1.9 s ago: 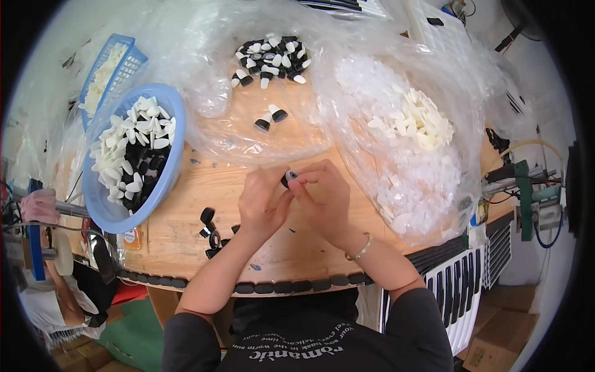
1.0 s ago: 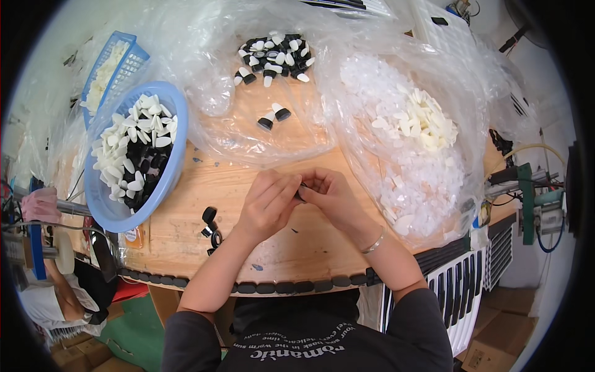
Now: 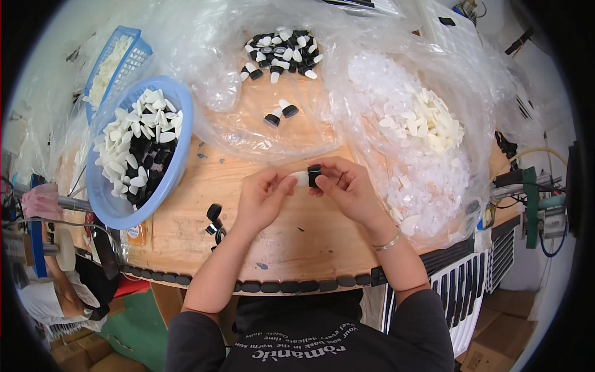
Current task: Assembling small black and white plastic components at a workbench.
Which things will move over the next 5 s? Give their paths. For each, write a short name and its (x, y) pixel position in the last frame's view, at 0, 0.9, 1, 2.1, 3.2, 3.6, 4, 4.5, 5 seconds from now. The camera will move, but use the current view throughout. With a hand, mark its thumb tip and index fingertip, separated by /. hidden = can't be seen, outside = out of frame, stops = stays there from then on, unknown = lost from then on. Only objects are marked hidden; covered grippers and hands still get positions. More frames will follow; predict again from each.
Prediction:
black cap with white tip: (311, 177) (311, 196) (311, 196) (320, 127) (273, 84) (280, 77) (279, 159) (279, 162) (309, 108)
left hand: (292, 179)/(293, 182) (303, 194)/(300, 203) (304, 195)/(300, 206) (253, 154)/(252, 162) (242, 154)/(244, 154) (238, 149)/(238, 150) (259, 153)/(260, 143) (259, 155)/(261, 157) (216, 191)/(207, 174)
right hand: (315, 181)/(308, 165) (315, 198)/(305, 188) (315, 200)/(304, 191) (327, 143)/(328, 135) (290, 102)/(286, 96) (288, 82)/(287, 79) (276, 168)/(272, 157) (273, 172)/(272, 149) (304, 114)/(310, 97)

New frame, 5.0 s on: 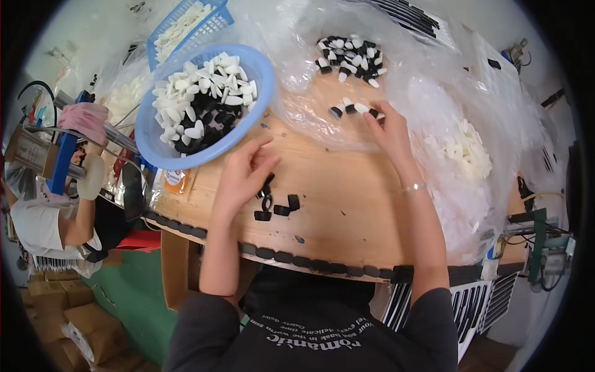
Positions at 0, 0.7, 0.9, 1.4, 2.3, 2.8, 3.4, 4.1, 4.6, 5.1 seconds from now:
black cap with white tip: (370, 112) (355, 99) stops
black oval plastic cap: (270, 178) (363, 167) (373, 160) (355, 148) (367, 163) (364, 163) (370, 170) (376, 161) (381, 158) (387, 160)
white plastic tip: hidden hidden hidden hidden (422, 150) (392, 151) (368, 177) (376, 173) (376, 169) (364, 169)
left hand: (274, 161)/(268, 144) (341, 166)/(343, 162) (355, 172)/(359, 159) (340, 156)/(342, 142) (351, 176)/(355, 161) (351, 175)/(353, 160) (356, 184)/(360, 170) (350, 174)/(354, 168) (355, 172)/(355, 171) (356, 170)/(358, 171)
right hand: (365, 116)/(372, 103) (353, 174)/(353, 157) (363, 166)/(362, 153) (432, 147)/(432, 133) (429, 152)/(428, 146) (403, 155)/(403, 151) (369, 180)/(372, 173) (369, 173)/(364, 164) (369, 172)/(374, 159) (371, 173)/(387, 162)

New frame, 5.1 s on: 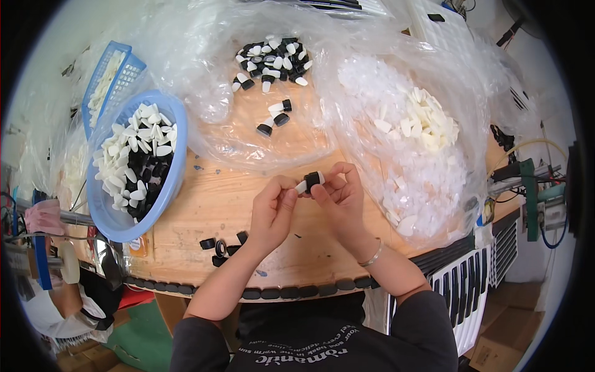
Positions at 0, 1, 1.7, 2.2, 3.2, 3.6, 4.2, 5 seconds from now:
black oval plastic cap: (312, 181) (306, 190) (300, 193) (305, 193) (304, 189) (306, 187) (304, 187) (302, 190)
white plastic tip: (303, 186) (294, 191) (287, 192) (292, 194) (290, 193) (292, 192) (290, 193) hidden
left hand: (294, 190)/(297, 190) (295, 195)/(298, 190) (288, 194)/(294, 188) (293, 197)/(294, 190) (294, 195)/(294, 191) (295, 194)/(295, 190) (294, 198)/(293, 198) (298, 200)/(298, 176)
right hand: (311, 190)/(328, 170) (307, 200)/(317, 187) (305, 205)/(310, 194) (307, 203)/(309, 195) (307, 201)/(306, 192) (308, 197)/(308, 188) (308, 198)/(307, 191) (303, 203)/(308, 197)

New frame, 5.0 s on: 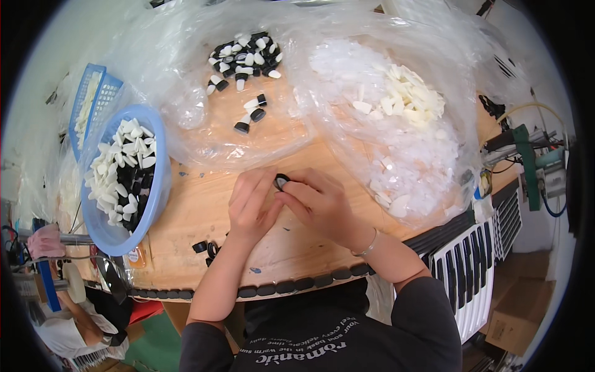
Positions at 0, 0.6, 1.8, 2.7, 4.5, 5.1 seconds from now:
black oval plastic cap: (282, 182) (256, 173) (259, 172) (261, 177) (281, 194) (250, 173)
left hand: (281, 192)/(275, 169) (266, 182)/(250, 162) (264, 181)/(250, 160) (267, 185)/(253, 163) (287, 199)/(281, 177) (257, 182)/(242, 158)
right hand: (284, 195)/(288, 189) (366, 116)/(366, 111) (377, 106)/(378, 100) (384, 142)/(382, 137) (280, 192)/(273, 183) (372, 116)/(369, 113)

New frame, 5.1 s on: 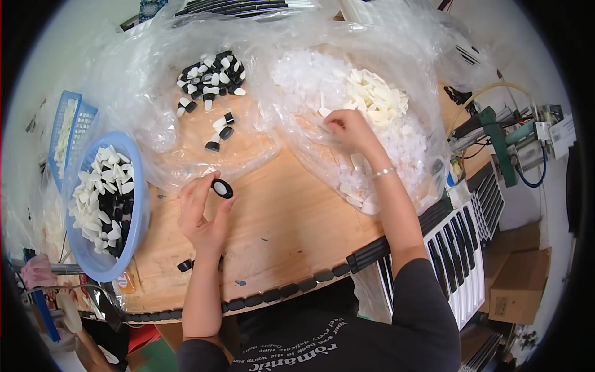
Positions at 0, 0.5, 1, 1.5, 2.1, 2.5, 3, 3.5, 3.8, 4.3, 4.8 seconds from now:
black oval plastic cap: (222, 189) (231, 190) (233, 189) (237, 190) (243, 194) (243, 192) (242, 195) (239, 191) (244, 194) (250, 197) (252, 197)
left hand: (231, 197)/(213, 175) (236, 199)/(222, 176) (238, 199)/(226, 176) (239, 200)/(229, 177) (244, 203)/(236, 180) (242, 202)/(235, 179) (242, 204)/(233, 180) (243, 201)/(233, 177) (245, 204)/(236, 180) (250, 206)/(242, 182) (251, 208)/(245, 184)
right hand: (335, 121)/(332, 119) (326, 151)/(325, 150) (325, 151)/(317, 146) (349, 164)/(347, 158) (357, 158)/(356, 155) (361, 160)/(359, 154) (352, 133)/(350, 129) (345, 122)/(342, 116) (361, 132)/(361, 129) (366, 139)/(364, 135) (380, 130)/(378, 124)

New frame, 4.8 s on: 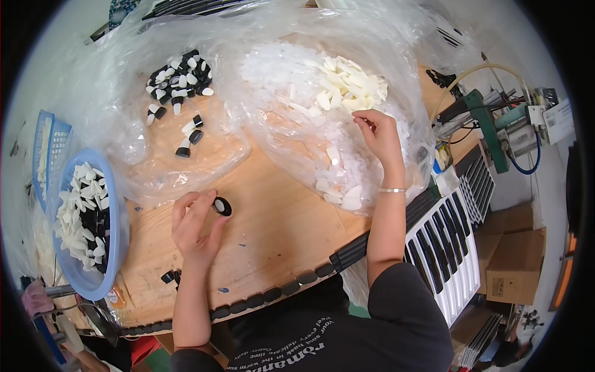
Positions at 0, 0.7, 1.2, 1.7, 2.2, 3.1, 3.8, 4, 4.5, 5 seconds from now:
black oval plastic cap: (221, 206) (218, 205) (223, 207) (237, 217) (238, 185) (199, 84) hidden hidden hidden hidden
white plastic tip: hidden hidden hidden hidden (226, 196) (183, 88) hidden hidden hidden hidden
black oval plastic cap: hidden hidden (189, 263) (189, 263) (189, 263) (189, 263) (189, 263) (191, 254) (221, 219) (223, 207)
left hand: (224, 215)/(213, 192) (224, 213)/(209, 191) (233, 213)/(218, 194) (245, 222)/(234, 200) (227, 200)/(217, 186) (156, 253)/(154, 244) (194, 276)/(187, 266) (193, 271)/(186, 266) (221, 228)/(215, 227) (227, 217)/(222, 216)
right hand: (358, 120)/(355, 114) (282, 138)/(280, 139) (240, 201)/(242, 201) (239, 210)/(235, 199) (241, 192)/(235, 178) (209, 118)/(217, 112) (207, 201)/(203, 191) (204, 254)/(196, 245) (235, 205)/(231, 196) (339, 151)/(343, 145)

